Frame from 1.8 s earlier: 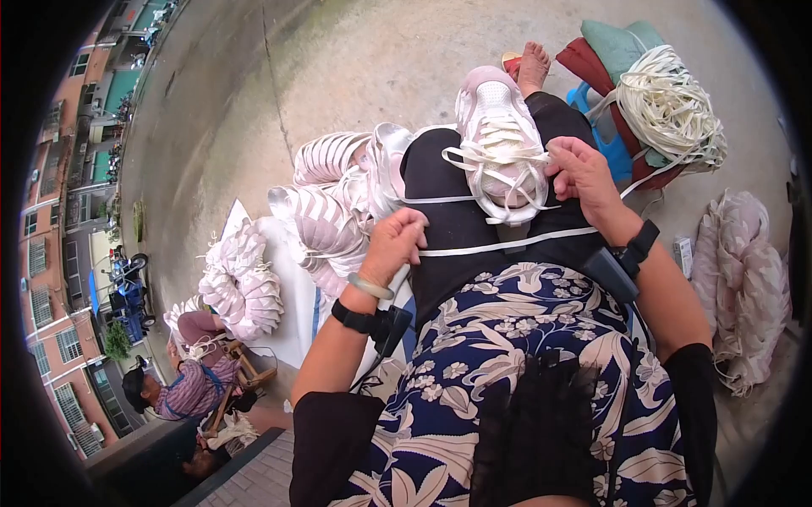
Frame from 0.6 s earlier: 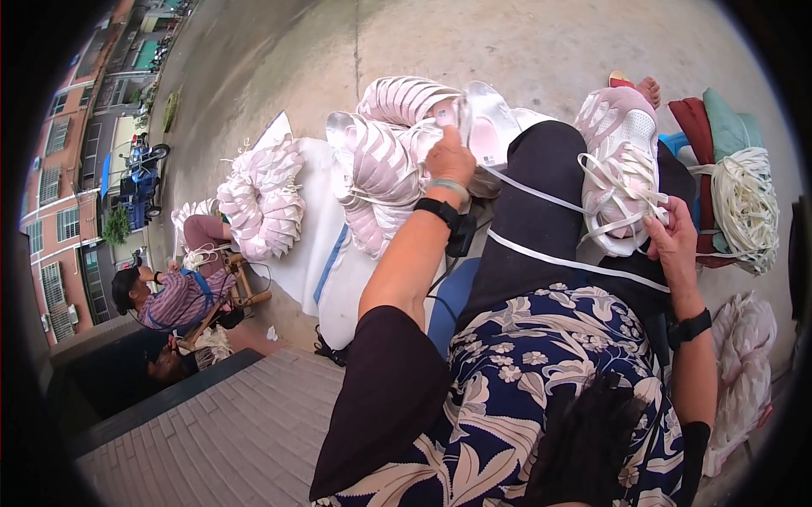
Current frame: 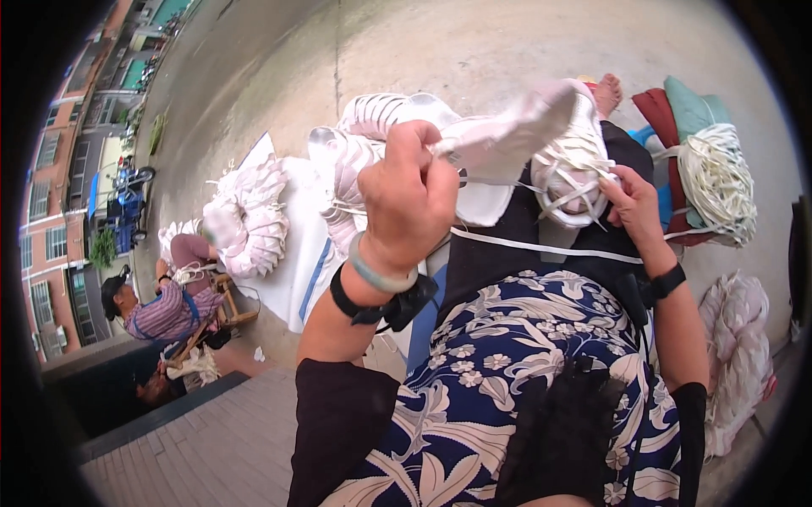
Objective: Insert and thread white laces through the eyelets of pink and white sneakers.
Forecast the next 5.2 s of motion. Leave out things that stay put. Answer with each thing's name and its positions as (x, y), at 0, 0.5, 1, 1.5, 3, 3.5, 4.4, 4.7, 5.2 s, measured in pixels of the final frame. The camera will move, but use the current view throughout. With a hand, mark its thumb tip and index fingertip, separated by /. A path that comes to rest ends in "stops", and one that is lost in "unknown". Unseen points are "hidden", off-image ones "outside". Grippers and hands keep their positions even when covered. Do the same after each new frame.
pink and white sneaker upper: (501, 146) (496, 118) (493, 137) (568, 183) (574, 170) (573, 170) (591, 154) (594, 150) (610, 157)
left hand: (430, 154)/(430, 134) (444, 155)/(435, 153) (473, 222)/(476, 196) (535, 255)/(543, 240) (515, 173)/(524, 165) (472, 157)/(485, 143) (568, 148)/(541, 155) (563, 95)/(547, 99) (561, 182)/(553, 152)
right hand: (602, 180)/(603, 172) (595, 175)/(603, 178) (598, 176)/(603, 184) (597, 179)/(600, 180) (597, 228)/(616, 184) (607, 228)/(622, 182) (598, 207)/(612, 172) (597, 215)/(614, 176) (600, 221)/(619, 187)

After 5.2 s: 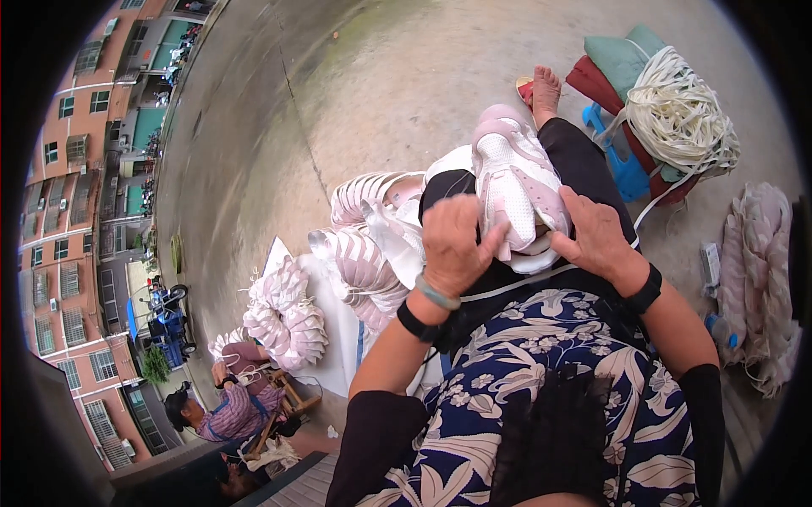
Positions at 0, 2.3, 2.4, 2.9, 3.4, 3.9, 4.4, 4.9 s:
pink and white sneaker upper: (520, 190) (515, 169) (514, 167) (514, 160) (513, 157) (505, 170) (512, 175) (515, 181)
white shoelace: (523, 283) (523, 283) (523, 283) (523, 283) (523, 283) (523, 283) (523, 283) (579, 261)
left hand: (500, 224)/(480, 203) (499, 209)/(484, 195) (502, 207)/(487, 193) (502, 202)/(489, 187) (494, 196)/(481, 184) (492, 209)/(483, 196) (505, 214)/(499, 197) (493, 230)/(490, 214)
right hand: (556, 238)/(565, 194) (547, 212)/(553, 181) (550, 210)/(556, 180) (552, 198)/(558, 176) (546, 190)/(553, 176) (548, 200)/(553, 184) (549, 203)/(552, 175) (646, 161)/(647, 160)

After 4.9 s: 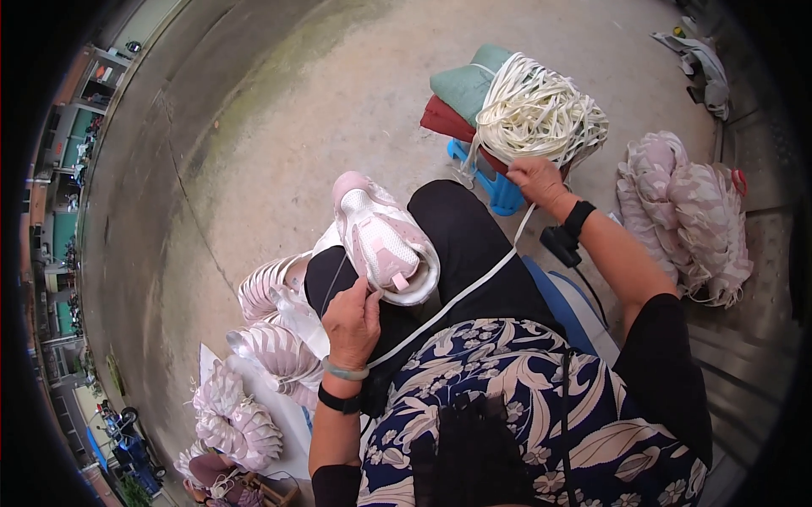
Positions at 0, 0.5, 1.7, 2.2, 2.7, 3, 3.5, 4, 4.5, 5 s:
white shoelace: (469, 290) (464, 292) (442, 237) (409, 245) (399, 244) (395, 183) (394, 207) (406, 212) (463, 208) (490, 231)
left hand: (374, 293)/(366, 280) (362, 307)/(358, 300) (362, 315)/(366, 320) (364, 286)/(365, 287) (378, 251)/(371, 244) (364, 234)/(354, 229) (357, 248)/(356, 255) (400, 298)/(401, 288) (421, 315)/(421, 308) (395, 340)/(394, 314)
right hand: (508, 174)/(510, 174) (493, 128)/(487, 125) (528, 148)/(530, 149) (495, 155)/(485, 138) (410, 239)/(405, 237) (397, 180)/(394, 191) (398, 200)/(402, 206) (400, 206)/(404, 215) (425, 261)/(431, 260) (466, 304)/(462, 299)

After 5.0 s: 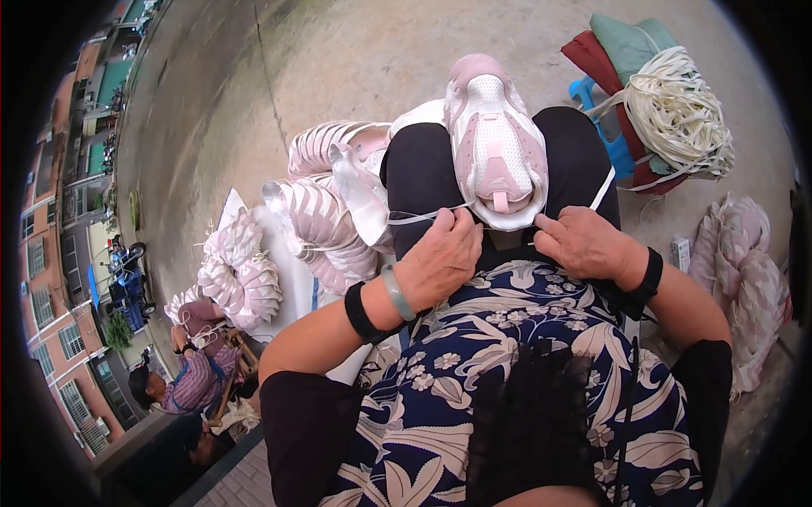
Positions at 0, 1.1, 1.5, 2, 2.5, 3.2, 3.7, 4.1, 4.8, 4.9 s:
white shoelace: (603, 190) (501, 113) (500, 113) (499, 114) (500, 115) (499, 115) (497, 115) (499, 117) (498, 135) (499, 135)
left hand: (462, 254)/(473, 225) (490, 120)/(474, 118) (494, 119)/(483, 116) (492, 118)/(482, 115) (494, 119)/(477, 120) (494, 119)/(477, 121) (494, 119)/(477, 120) (492, 156)/(468, 131) (479, 182)/(474, 166) (477, 177)/(471, 167)
right hand: (553, 251)/(552, 244) (519, 112)/(522, 116) (516, 113)/(521, 115) (516, 114)/(520, 116) (517, 112)/(519, 114) (518, 113)/(521, 115) (512, 115)/(513, 115) (510, 126)/(512, 100) (514, 143)/(516, 128) (516, 137)/(518, 129)

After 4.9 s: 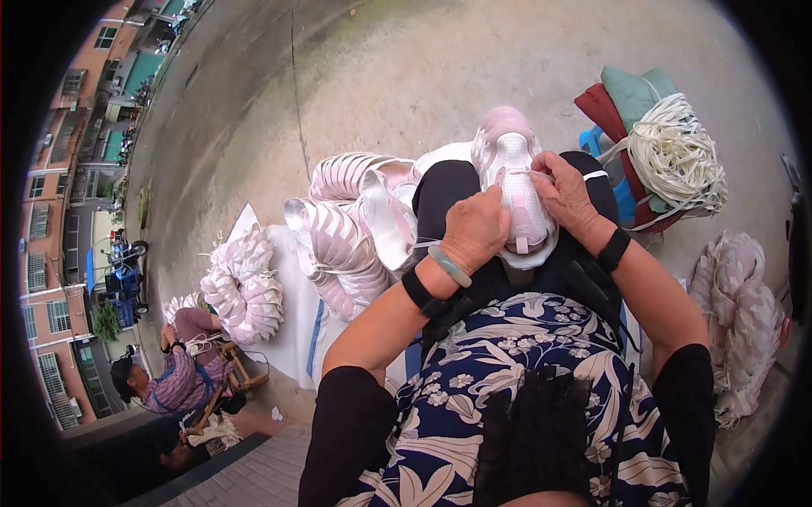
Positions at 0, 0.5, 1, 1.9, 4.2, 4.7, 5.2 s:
white shoelace: (520, 172) (515, 171) (513, 171) (490, 171) (514, 163) stops
left hand: (499, 209)/(494, 200) (503, 177)/(500, 166) (505, 174)/(504, 169) (348, 191)/(351, 202) (86, 180)/(92, 178) (367, 218)/(364, 230) (504, 194)/(497, 189)
right hand: (534, 175)/(536, 168) (528, 165)/(529, 165) (520, 170)/(520, 169) (562, 176)/(552, 158) unknown

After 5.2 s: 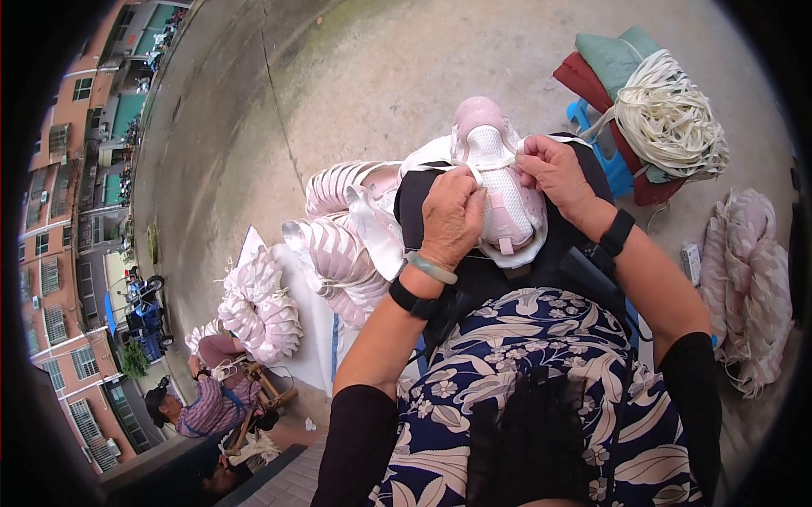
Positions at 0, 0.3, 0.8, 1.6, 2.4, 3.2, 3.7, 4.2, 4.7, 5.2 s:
white shoelace: (492, 165) (489, 166) (490, 167) (482, 168) (475, 169) (473, 163) (468, 156) (459, 161) (469, 177) (473, 180)
left hand: (483, 194)/(476, 190) (472, 188)/(467, 186) (472, 185)/(463, 189) (454, 171)/(460, 176) (463, 169)/(466, 179) (466, 167)/(466, 168) (473, 163)/(467, 164) (475, 193)/(467, 183) (471, 191)/(466, 188) (474, 187)/(474, 177)
right hand: (517, 158)/(519, 161) (515, 159)/(517, 160) (515, 160)/(516, 162) (512, 168)/(516, 162) (498, 193)/(488, 181) (501, 189)/(487, 171) (502, 186)/(489, 170) (497, 187)/(484, 173) (482, 189)/(484, 180) (482, 187)/(490, 181)

